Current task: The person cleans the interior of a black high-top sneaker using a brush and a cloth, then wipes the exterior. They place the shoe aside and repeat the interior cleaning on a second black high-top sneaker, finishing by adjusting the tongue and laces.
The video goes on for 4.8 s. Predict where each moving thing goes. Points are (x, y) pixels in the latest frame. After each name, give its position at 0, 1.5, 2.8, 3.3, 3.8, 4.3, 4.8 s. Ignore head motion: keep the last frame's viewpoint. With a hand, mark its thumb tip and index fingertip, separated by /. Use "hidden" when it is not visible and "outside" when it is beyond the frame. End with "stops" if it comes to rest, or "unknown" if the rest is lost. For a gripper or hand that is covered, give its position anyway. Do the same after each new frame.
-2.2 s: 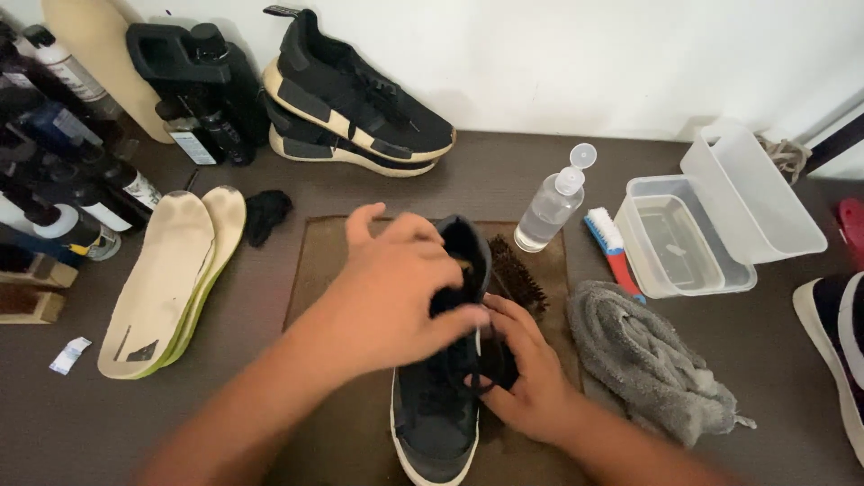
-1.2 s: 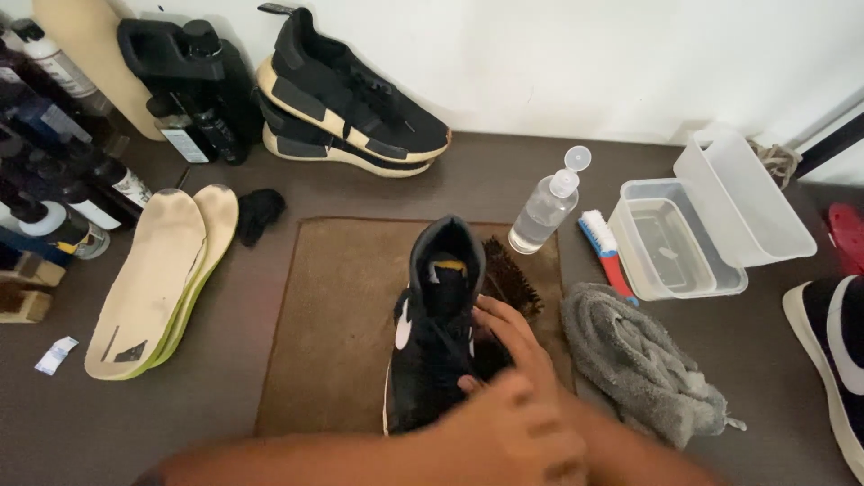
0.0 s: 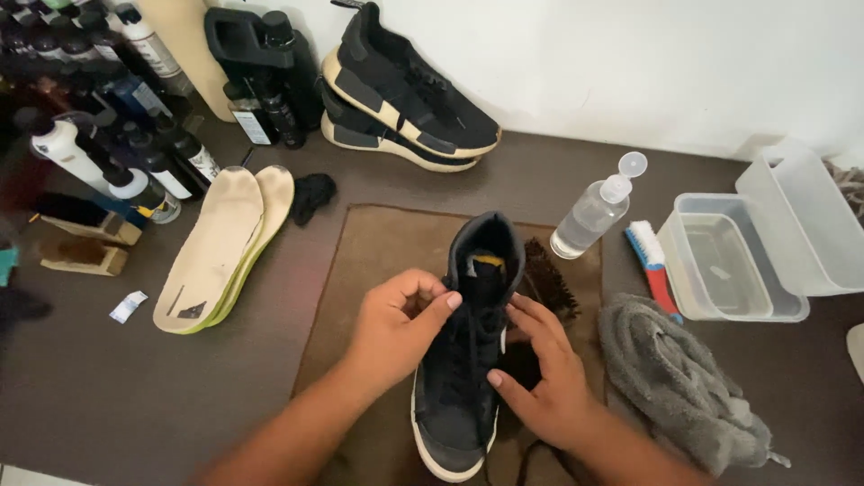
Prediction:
left hand: (453, 298)/(445, 311) (425, 329)/(412, 340) (437, 295)/(437, 297) (442, 293)/(437, 309) (433, 295)/(430, 258) (442, 303)/(451, 280) (436, 311)/(445, 279)
right hand: (492, 370)/(511, 307) (469, 249)/(458, 234) (467, 248)/(462, 235) stops

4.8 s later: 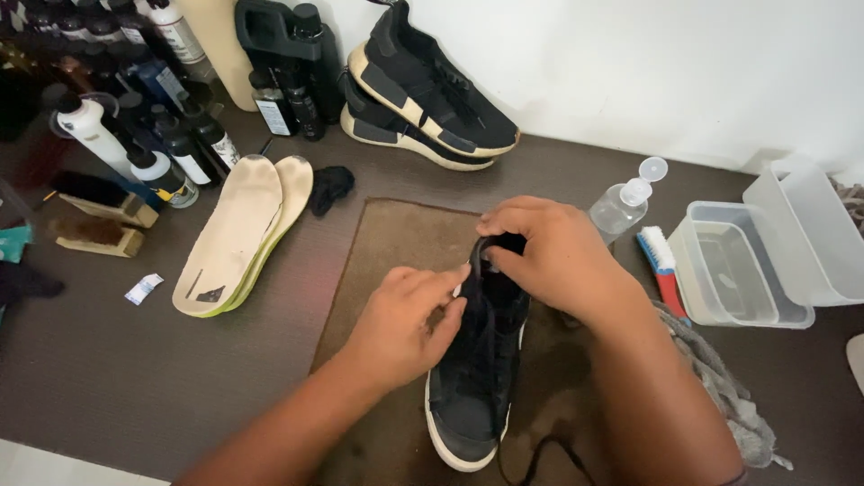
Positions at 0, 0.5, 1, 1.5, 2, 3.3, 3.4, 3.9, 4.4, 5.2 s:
left hand: (460, 306)/(470, 276) (463, 313)/(481, 272) (452, 282)/(479, 247) (457, 283)/(471, 252) (452, 301)/(444, 307) (491, 309)/(487, 312) (480, 303)/(481, 310) (329, 224)/(368, 217) (454, 354)/(498, 292) (491, 323)/(513, 288)
right hand: (492, 248)/(488, 237) (492, 247)/(485, 220) (495, 279)/(497, 276) (488, 272)/(500, 277) (492, 234)/(483, 228) (514, 318)/(533, 318) (518, 315)/(533, 318) (530, 314)/(529, 277) (525, 310)/(518, 305) (535, 325)/(540, 334)

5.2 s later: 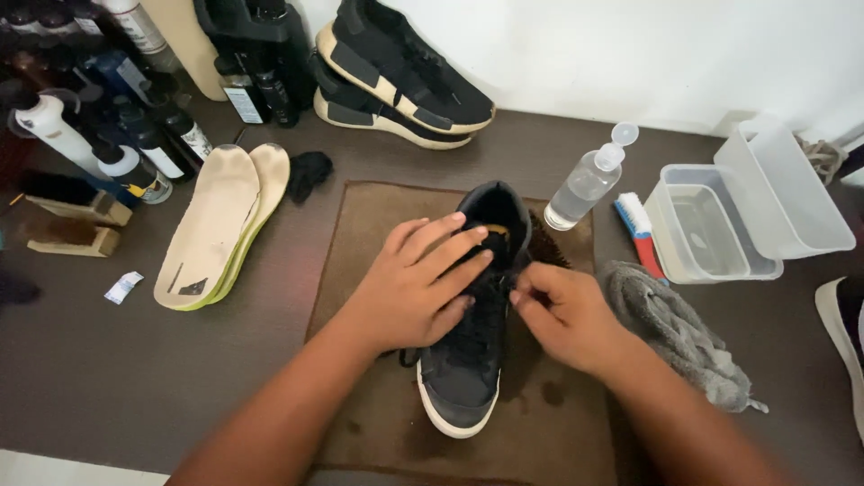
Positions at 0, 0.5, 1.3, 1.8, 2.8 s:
left hand: (474, 292)/(493, 256) (477, 299)/(490, 266) (457, 296)/(475, 266) (463, 298)/(478, 268) (452, 291)/(464, 259)
right hand: (518, 293)/(523, 302) (523, 284)/(531, 278) (523, 303)/(529, 303) (519, 315)/(529, 324) (515, 345)/(530, 341)

